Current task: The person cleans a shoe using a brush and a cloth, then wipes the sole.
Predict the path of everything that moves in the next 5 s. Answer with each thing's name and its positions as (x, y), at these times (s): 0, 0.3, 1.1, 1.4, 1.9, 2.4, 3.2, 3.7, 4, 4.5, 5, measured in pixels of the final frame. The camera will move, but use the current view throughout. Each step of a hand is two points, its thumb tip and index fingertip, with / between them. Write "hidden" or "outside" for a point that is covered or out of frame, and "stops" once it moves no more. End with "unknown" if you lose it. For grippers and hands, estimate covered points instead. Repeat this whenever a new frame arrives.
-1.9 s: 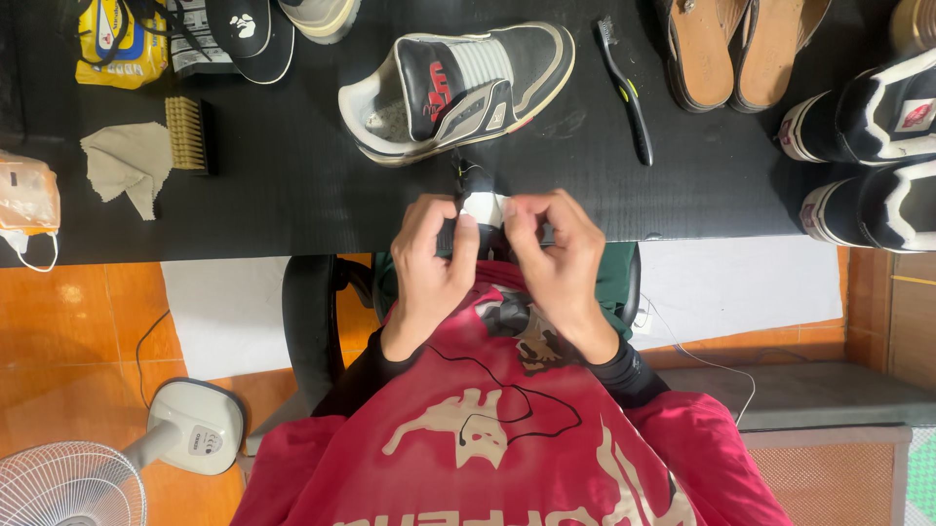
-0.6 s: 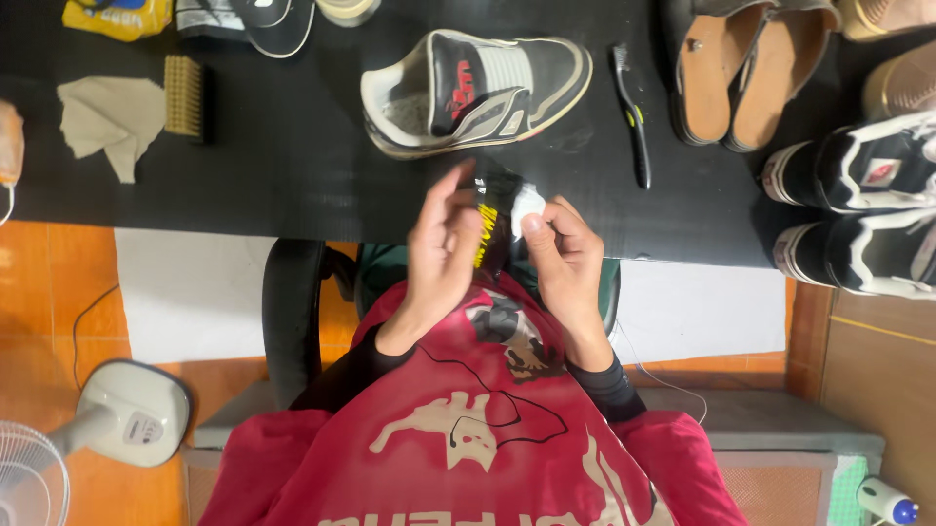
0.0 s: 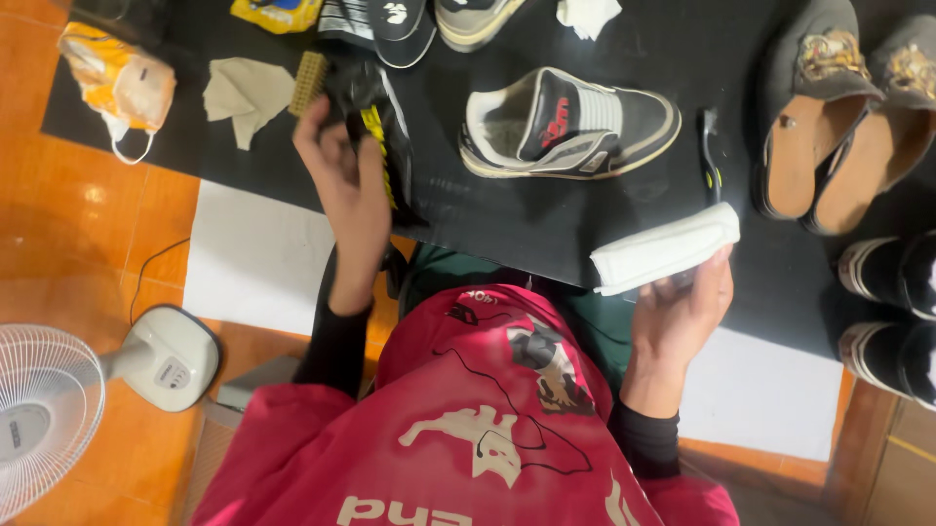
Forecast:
white shoe towel: (665, 248) (642, 257) (540, 255) (519, 246) (533, 253) (542, 256) (524, 237) (522, 235) (529, 235) (584, 257) (679, 253)
black shoe towel wrapper: (374, 139) (372, 146) (562, 268) (550, 266) (567, 251) (574, 240) (558, 235) (561, 238) (563, 236) (543, 218) outside
left hand: (373, 148)/(329, 108) (366, 134)/(332, 91) (537, 272)/(540, 250) (510, 251)/(526, 218) (526, 269)/(533, 244) (536, 272)/(546, 241) (515, 248)/(528, 217) (513, 245)/(524, 205) (523, 249)/(531, 218) (538, 258)/(545, 225) outside
right hand: (728, 246)/(701, 223) (699, 250)/(678, 225) (614, 246)/(622, 198) (637, 234)/(628, 217) (595, 242)/(599, 222) (575, 245)/(581, 230) (591, 245)/(580, 233) (587, 249)/(589, 235) (580, 248)/(614, 218) (605, 260)/(603, 232) (714, 260)/(701, 232)

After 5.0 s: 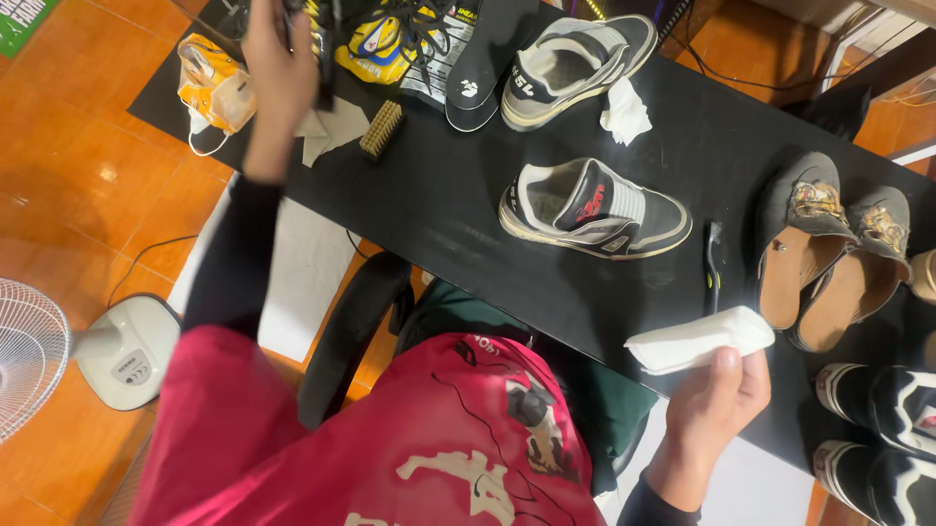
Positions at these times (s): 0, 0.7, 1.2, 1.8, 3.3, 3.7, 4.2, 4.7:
white shoe towel: (699, 340) (678, 320) (617, 308) (589, 326) (633, 338) (640, 345) (635, 362) (563, 347)
left hand: (307, 15)/outside (363, 72)/(360, 63) (603, 327)/(603, 295) (588, 315)/(599, 295) (617, 345)/(614, 278) (582, 299)/(584, 255) (555, 304)/(564, 310) (508, 356)/(529, 296)
right hand: (732, 351)/(719, 326) (705, 325)/(692, 308) (620, 321)/(644, 301) (634, 325)/(632, 316) (717, 328)/(700, 304) (777, 350)/(736, 352) (723, 360)/(759, 371) (605, 388)/(611, 373)

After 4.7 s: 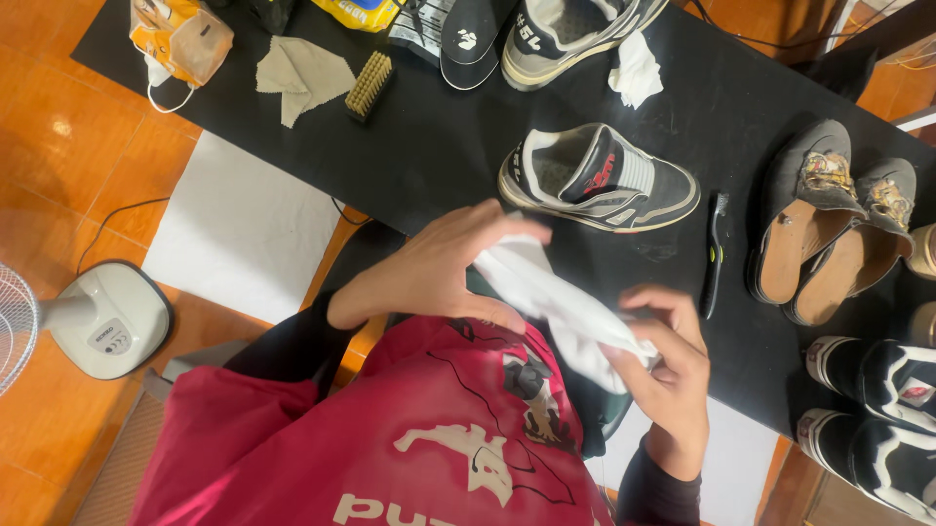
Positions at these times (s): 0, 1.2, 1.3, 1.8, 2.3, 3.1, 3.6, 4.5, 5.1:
white shoe towel: (563, 307) outside (299, 16) (308, 38) stops
black sneaker cleaner bottle: hidden hidden hidden hidden hidden (506, 275) (492, 305) (357, 120) (385, 106)
clear plastic bottle cap: hidden hidden hidden hidden hidden (560, 272) (517, 211) (454, 122) (450, 110)
left hand: (512, 314)/(536, 251) (278, 7)/outside (312, 12)/outside outside outside (537, 301)/(540, 245) (511, 321)/(520, 295) (417, 127)/(387, 87) (416, 115)/(389, 65)
right hand: (607, 347)/(615, 333) (648, 281)/(650, 259) (656, 281)/(658, 260) (704, 295)/(703, 284) (723, 321)/(720, 309) (554, 276)/(597, 239) (669, 317)/(650, 325) (445, 159)/(478, 102) (728, 289)/(737, 277)

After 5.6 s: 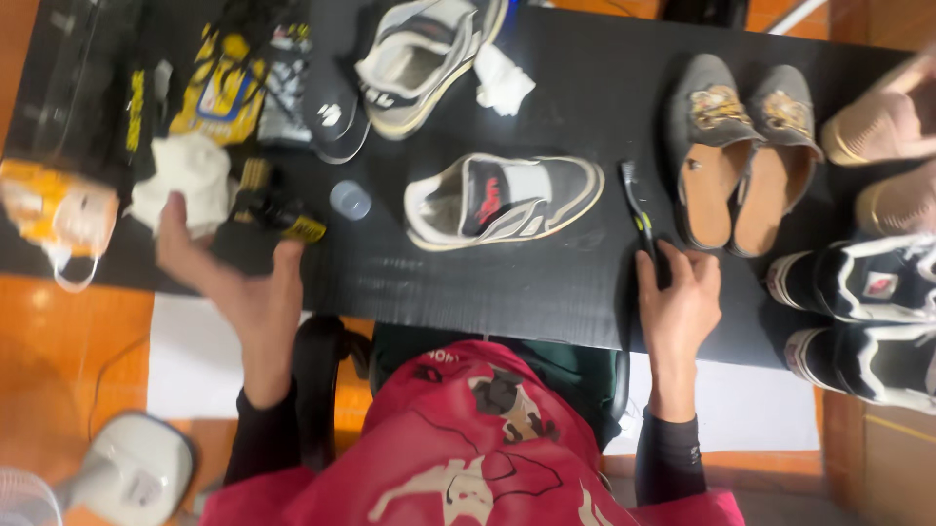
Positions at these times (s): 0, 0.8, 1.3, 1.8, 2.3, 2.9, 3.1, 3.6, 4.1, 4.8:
black and green toothbrush: (642, 224) (656, 227) (681, 186) (618, 115) (602, 125) (565, 138) (576, 138) (581, 137) (582, 136) (576, 142)
small crumpled white wipe: (503, 82) (524, 86) (553, 51) (574, 34) (571, 69) (554, 73) (554, 73) (542, 57) (550, 55) (553, 52)
left hand: (320, 227)/(197, 183) (525, 80)/(526, 63) (554, 57)/(537, 57) (563, 31)/(546, 31) (564, 40)/(574, 12) (566, 65)/(550, 19) (557, 66)/(545, 21) (547, 59)/(542, 6) (552, 67)/(551, 9) (556, 57)/outside
right hand: (642, 254)/(664, 244) (676, 252)/(689, 247) (700, 216)/(710, 206) (636, 131)/(642, 111) (608, 143)/(623, 121) (583, 162)/(591, 137) (595, 162)/(601, 140) (600, 166)/(607, 145) (594, 168)/(603, 148) (585, 168)/(596, 146)

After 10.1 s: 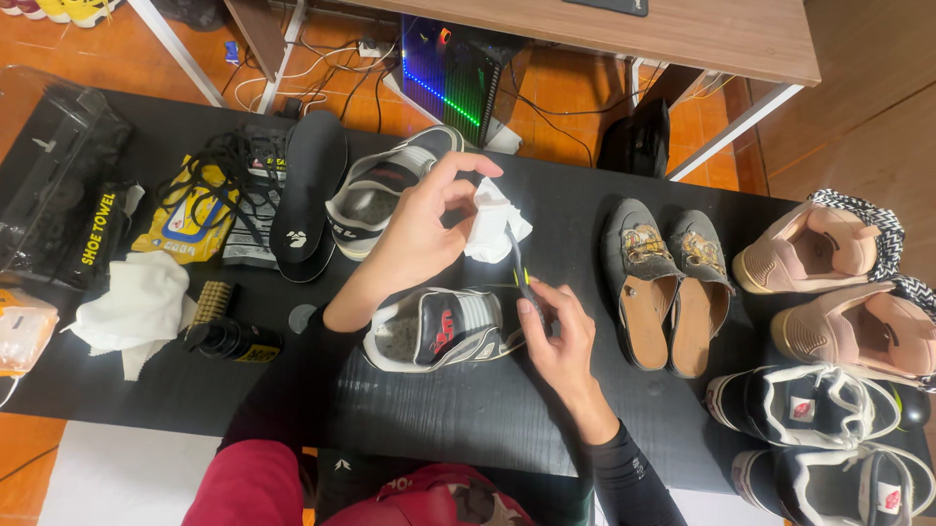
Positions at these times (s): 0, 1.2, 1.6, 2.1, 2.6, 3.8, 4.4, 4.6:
black and green toothbrush: (522, 276) (524, 278) (525, 278) (531, 270) (537, 269) (543, 266) (530, 273) (530, 277)
small crumpled white wipe: (494, 222) (481, 226) (483, 225) (487, 220) (509, 235) stops
right hand: (522, 304)/(532, 285) (526, 301)/(537, 282) (528, 300)/(536, 282) (533, 296)/(542, 277) (536, 295)/(546, 275) (546, 294)/(551, 273) (535, 300)/(543, 279) (535, 301)/(542, 279)

